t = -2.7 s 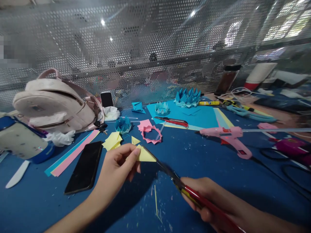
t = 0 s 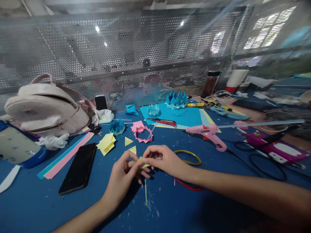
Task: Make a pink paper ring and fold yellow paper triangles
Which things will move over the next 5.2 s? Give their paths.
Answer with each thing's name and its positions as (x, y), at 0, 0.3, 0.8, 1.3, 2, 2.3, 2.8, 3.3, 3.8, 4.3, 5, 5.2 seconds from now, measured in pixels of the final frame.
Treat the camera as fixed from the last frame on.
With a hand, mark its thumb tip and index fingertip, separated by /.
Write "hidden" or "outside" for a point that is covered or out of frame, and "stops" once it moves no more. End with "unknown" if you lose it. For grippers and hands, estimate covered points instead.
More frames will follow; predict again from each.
scissors with red and yellow handles: (183, 164) (183, 164) (183, 164) (183, 164) (183, 164) (183, 164) (183, 164) (183, 164) (183, 164) (172, 166) (181, 182) (181, 182)
large folded yellow paper triangle: (144, 162) (143, 158) (144, 162) (144, 163) (145, 162) (145, 161) (147, 165) (141, 157) (142, 159) (141, 161) (138, 154) (137, 153)
left hand: (145, 159)/(139, 164) (143, 159)/(140, 163) (143, 159)/(140, 165) (146, 162)/(143, 163) (142, 158)/(139, 165) (140, 157)/(139, 164) (146, 160)/(143, 163) (141, 155)/(139, 160) (143, 157)/(141, 163) (141, 156)/(139, 161) (138, 155)/(137, 158) (137, 153)/(136, 158)
right hand: (141, 161)/(144, 162) (144, 156)/(150, 158) (142, 158)/(147, 160) (142, 161)/(147, 162) (142, 158)/(149, 161) (143, 157)/(149, 159) (142, 160)/(149, 162) (141, 162)/(148, 163) (142, 161)/(148, 165) (181, 174)/(182, 165) (134, 160)/(144, 164) (135, 159)/(144, 162)

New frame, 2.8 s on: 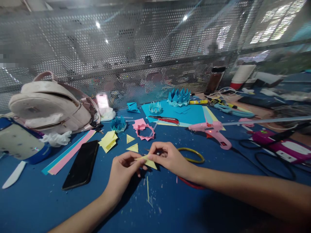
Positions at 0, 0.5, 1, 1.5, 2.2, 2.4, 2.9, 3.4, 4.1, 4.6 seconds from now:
scissors with red and yellow handles: (185, 162) (185, 162) (185, 162) (175, 163) (185, 179) (185, 179) (185, 179) (185, 179) (185, 179) (186, 169)
large folded yellow paper triangle: (149, 162) (143, 154) (144, 156) (143, 159) (140, 151) (139, 150) (137, 148) (151, 141) (140, 154) (122, 147)
left hand: (148, 157)/(145, 161) (143, 153)/(141, 158) (145, 155)/(143, 160) (143, 154)/(141, 158) (140, 152)/(139, 155) (139, 150)/(138, 155) (137, 146)/(134, 154) (133, 143)/(131, 146) (147, 154)/(146, 179) (130, 146)/(132, 167)
right hand: (144, 157)/(151, 159) (143, 159)/(151, 161) (144, 158)/(150, 162) (183, 171)/(185, 163) (136, 157)/(146, 161) (137, 156)/(147, 159) (156, 149)/(162, 151) (154, 149)/(163, 149) (159, 168)/(165, 164) (203, 177)/(201, 172)

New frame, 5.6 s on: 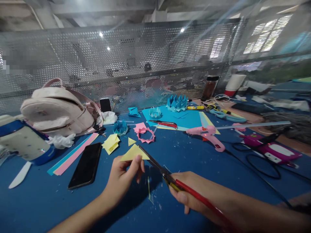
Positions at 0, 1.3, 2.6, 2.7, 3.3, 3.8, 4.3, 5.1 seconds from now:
large folded yellow paper triangle: (135, 153) (137, 154) (137, 155) (137, 155) (135, 153) (135, 153) (137, 157) (139, 159)
left hand: (144, 154)/(142, 175) (145, 154)/(145, 175) (146, 155)/(146, 177) (147, 154)/(146, 177) (146, 154)/(145, 176) (147, 154)/(145, 176) (148, 156)/(147, 181) (150, 158)/(150, 183)
right hand: (170, 199)/(181, 203) (168, 197)/(179, 201) (163, 191)/(168, 198) (163, 191)/(168, 197) (165, 192)/(174, 197) (164, 194)/(178, 198) (168, 202)/(172, 203) (161, 194)/(165, 199)

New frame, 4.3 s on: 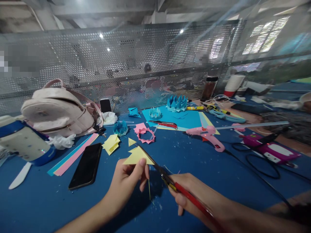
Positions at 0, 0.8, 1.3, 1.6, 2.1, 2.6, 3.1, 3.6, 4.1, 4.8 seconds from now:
scissors with red and yellow handles: (173, 184) (171, 182) (181, 149) (169, 142) (172, 140) (167, 147) (166, 146) (160, 163) (160, 168) (160, 170)
large folded yellow paper triangle: (138, 157) (140, 159) (153, 169) (150, 166) (148, 156) (143, 157) (138, 149) (124, 135) (126, 140) (125, 140)
left hand: (149, 156)/(148, 181) (151, 158)/(150, 183) (161, 168)/(158, 196) (158, 165)/(158, 181) (150, 157)/(151, 160) (151, 157)/(140, 153) (150, 151)/(145, 155) (134, 137)/(127, 141) (139, 143)/(130, 143) (141, 146)/(131, 144)
right hand: (168, 202)/(172, 203) (162, 194)/(165, 199) (164, 172)/(173, 167) (155, 162)/(164, 154) (158, 154)/(166, 152) (153, 167)/(162, 159) (155, 157)/(160, 162) (159, 178)/(164, 177) (160, 177)/(165, 181) (160, 178)/(165, 182)

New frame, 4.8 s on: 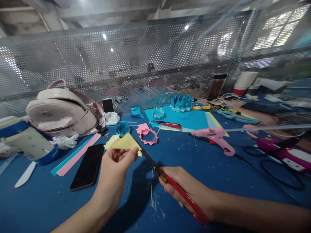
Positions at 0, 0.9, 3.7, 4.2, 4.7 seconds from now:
scissors with red and yellow handles: (163, 176) (163, 177) (185, 168) (180, 157) (182, 157)
large folded yellow paper triangle: (126, 142) (127, 142) (152, 190) stops
right hand: (162, 187)/(169, 190) (155, 187)/(168, 189) (190, 171)/(191, 168) (183, 160)/(181, 155) (159, 173)/(161, 180)

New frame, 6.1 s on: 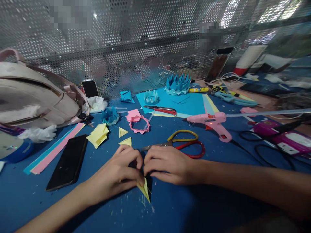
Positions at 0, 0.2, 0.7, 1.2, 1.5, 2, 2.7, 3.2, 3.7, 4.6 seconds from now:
left hand: (144, 181)/(144, 187) (146, 185)/(146, 189) (142, 212)/(148, 193) (140, 217)/(147, 199) (139, 219)/(149, 202) (138, 218)/(148, 203) (137, 220)/(149, 205) (140, 225)/(153, 204) (139, 226)/(153, 204) (139, 223)/(152, 200)
right hand: (150, 174)/(146, 175) (151, 184)/(146, 182) (150, 181)/(150, 183) (140, 190)/(145, 187) (145, 195)/(147, 191) (150, 200)/(149, 198) (144, 202)/(147, 197) (148, 192)/(148, 190) (143, 200)/(143, 190) (139, 185)/(143, 181)

